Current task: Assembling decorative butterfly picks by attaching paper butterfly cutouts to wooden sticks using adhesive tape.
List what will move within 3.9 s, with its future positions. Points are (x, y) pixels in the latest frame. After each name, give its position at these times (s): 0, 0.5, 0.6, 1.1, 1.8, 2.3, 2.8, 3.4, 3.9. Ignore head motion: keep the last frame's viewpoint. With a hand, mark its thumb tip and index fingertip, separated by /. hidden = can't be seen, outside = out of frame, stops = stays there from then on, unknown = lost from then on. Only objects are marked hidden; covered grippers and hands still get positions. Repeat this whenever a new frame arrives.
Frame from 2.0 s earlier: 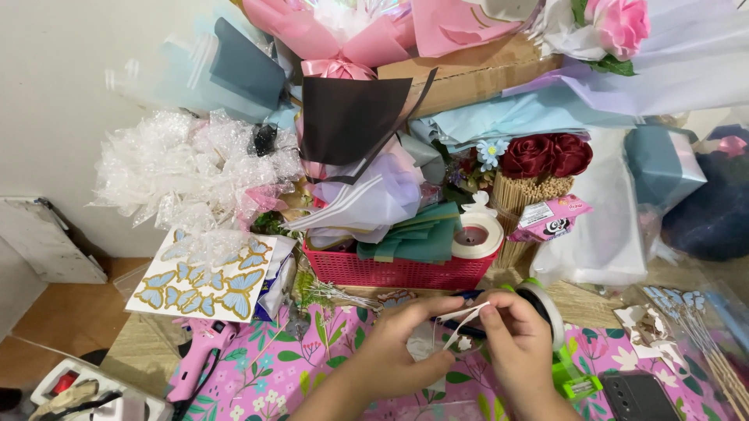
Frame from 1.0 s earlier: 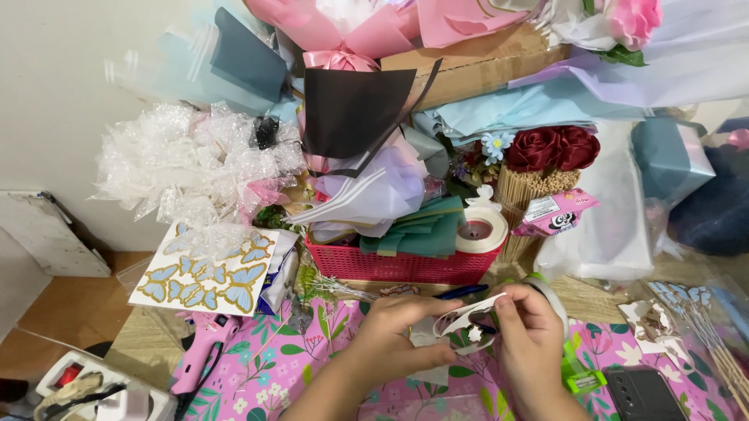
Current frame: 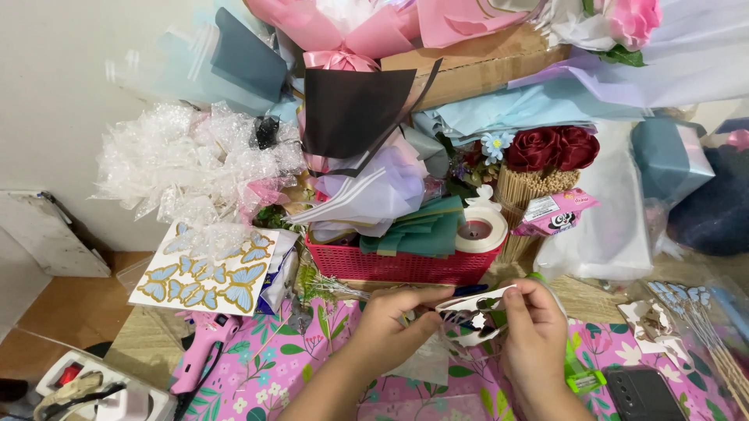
white die-cut butterfly sheet with gold-edged holes: (474, 313) (467, 311) (467, 312) (466, 313) (465, 313) (462, 313) (454, 318) (466, 315) (461, 323)
left hand: (437, 313)/(451, 290) (435, 307)/(433, 316) (433, 308)/(432, 316) (424, 300)/(425, 316) (425, 306)/(423, 317) (423, 302)/(421, 316) (418, 297)/(417, 308) (451, 322)/(436, 303) (446, 314)/(430, 311)
right hand: (511, 289)/(507, 292) (500, 289)/(496, 293) (502, 289)/(498, 293) (498, 291)/(494, 292) (494, 292)/(489, 292) (491, 291)/(486, 295) (488, 291)/(482, 296) (517, 286)/(509, 285) (516, 285)/(511, 283)

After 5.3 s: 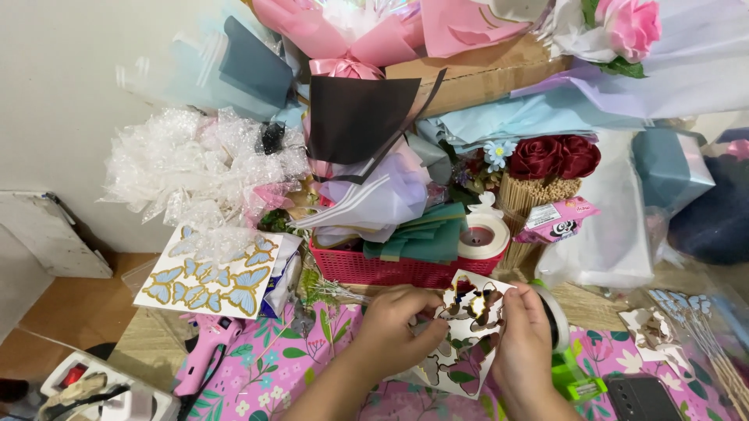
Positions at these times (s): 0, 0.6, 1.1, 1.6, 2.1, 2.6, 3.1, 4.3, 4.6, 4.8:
white die-cut butterfly sheet with gold-edged holes: (466, 327) (468, 329) (462, 328) (456, 327) (455, 329) (457, 335) (456, 327) (445, 329) stops
left hand: (442, 322)/(439, 306) (441, 324)/(441, 308) (439, 322)/(438, 305) (440, 325)/(438, 320) (442, 322)/(443, 321) (443, 331)/(438, 330) (421, 297)/(423, 304) (454, 329)/(444, 322) (458, 339)/(449, 328) (441, 320)/(449, 316)
right hand: (512, 289)/(504, 291) (515, 293)/(507, 296) (511, 292)/(503, 291) (473, 318)/(474, 293) (480, 316)/(472, 311) (500, 304)/(494, 303) (519, 295)/(513, 294) (458, 322)/(451, 318) (462, 323)/(461, 327) (467, 321)/(466, 328)

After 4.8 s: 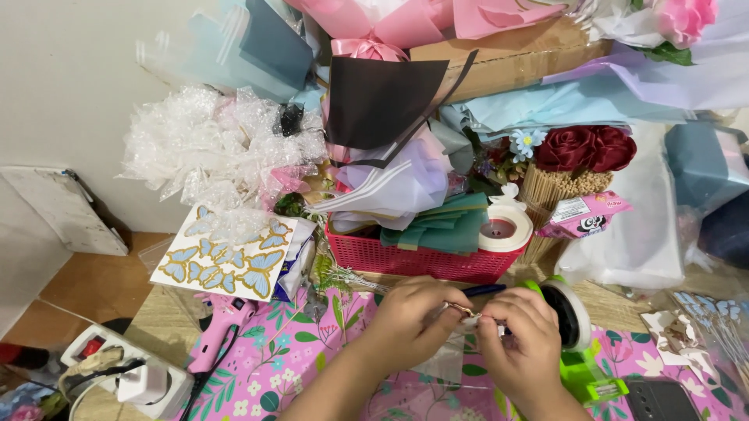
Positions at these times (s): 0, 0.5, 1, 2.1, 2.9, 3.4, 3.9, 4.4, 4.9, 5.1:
white die-cut butterfly sheet with gold-edged holes: (466, 320) (454, 329) (452, 322) (468, 365) (479, 332) (475, 315) (470, 320) (459, 325) (458, 319) (458, 319)
left hand: (459, 310)/(468, 306) (426, 281)/(442, 289) (449, 301)/(452, 298) (483, 335)/(484, 299) (488, 345)/(481, 309) (464, 310)/(462, 279) (464, 313)/(462, 286) (469, 319)/(476, 306) (468, 318)/(474, 309) (474, 321)/(476, 311)
right hand: (486, 312)/(484, 319) (497, 318)/(480, 297) (476, 306)/(472, 290) (483, 357)/(467, 325) (509, 319)/(505, 335) (514, 307)/(494, 285) (505, 300)/(497, 306) (490, 313)/(486, 321) stops

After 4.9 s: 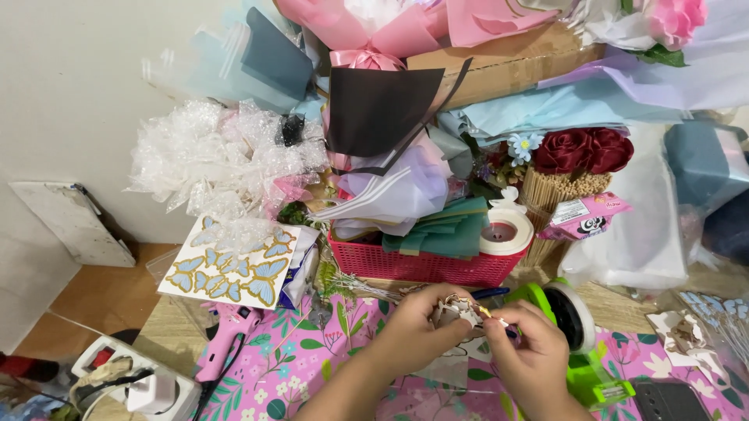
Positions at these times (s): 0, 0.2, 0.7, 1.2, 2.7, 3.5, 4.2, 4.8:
white die-cut butterfly sheet with gold-edged holes: (460, 322) (460, 322) (454, 336) (464, 320) (467, 327) (473, 321) (490, 306) (481, 306)
left hand: (470, 321)/(476, 311) (476, 323)/(478, 313) (476, 321)/(458, 318) (458, 309)/(463, 297) (444, 309)/(438, 317) (456, 304)/(448, 299) (458, 309)/(458, 309) (457, 310)/(464, 300)
right hand: (489, 319)/(487, 321) (491, 316)/(489, 320) (480, 326)/(479, 328) (493, 317)/(488, 316) (453, 345)/(444, 333) (464, 350)/(450, 339) (485, 326)/(474, 308) (482, 321)/(477, 336)

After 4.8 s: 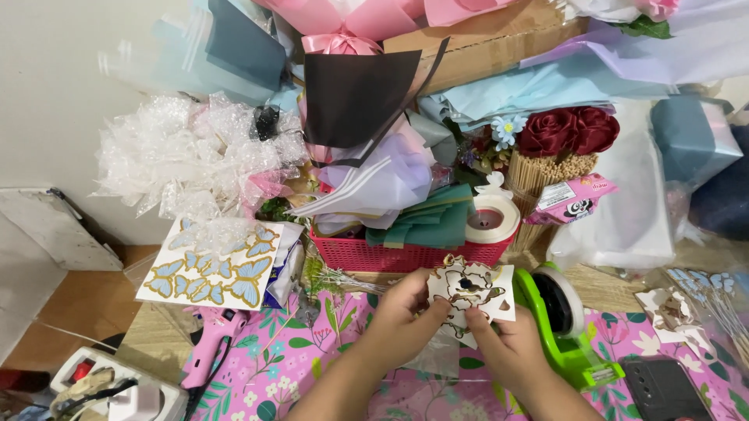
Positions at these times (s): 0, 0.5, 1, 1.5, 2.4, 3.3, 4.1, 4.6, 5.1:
white die-cut butterfly sheet with gold-edged holes: (470, 295) (471, 299) (465, 295) (467, 298) (452, 305) (546, 289) (690, 313) stops
left hand: (446, 300)/(453, 289) (448, 309)/(462, 287) (443, 293)/(449, 289) (449, 303)/(451, 277) (426, 301)/(456, 281) (529, 294)/(546, 261) (659, 307)/(678, 303) (653, 329)/(706, 327) (420, 307)/(428, 306)
right hand: (471, 310)/(468, 325) (500, 294)/(484, 304) (489, 295)/(474, 280) (487, 293)/(477, 289) (475, 306)/(460, 296) (568, 275)/(584, 244) (711, 304)/(706, 291) outside/(723, 296) (428, 332)/(424, 326)

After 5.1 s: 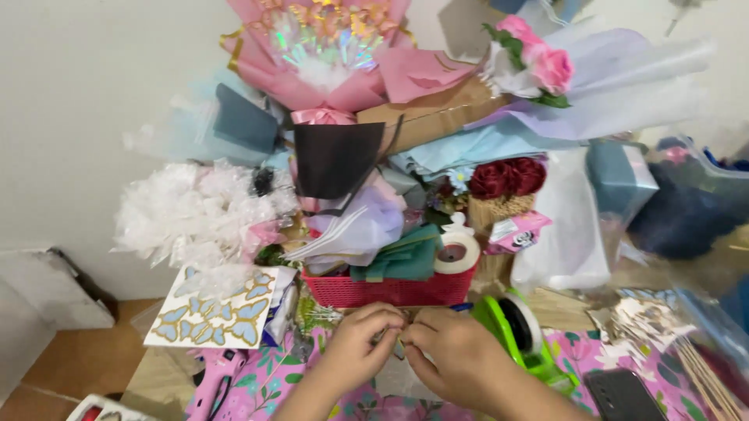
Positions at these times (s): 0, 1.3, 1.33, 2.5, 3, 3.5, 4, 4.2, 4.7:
blue and gold paper butterfly cutouts: hidden (393, 333) (393, 331) (391, 343) hidden hidden hidden hidden (418, 335)
left hand: (398, 327)/(405, 327) (359, 328)/(361, 324) (361, 326)/(361, 324) (370, 335)/(368, 328) (402, 342)/(409, 317) (483, 211)/(481, 213) (472, 221)/(475, 213) (476, 213)/(474, 210) (483, 205)/(486, 203)
right hand: (405, 347)/(402, 344) (400, 336)/(403, 304) (402, 332)/(404, 302) (402, 322)/(396, 316) (402, 339)/(397, 335) (510, 212)/(505, 203) (511, 216)/(507, 218) (510, 205)/(512, 217) (509, 201)/(513, 208)

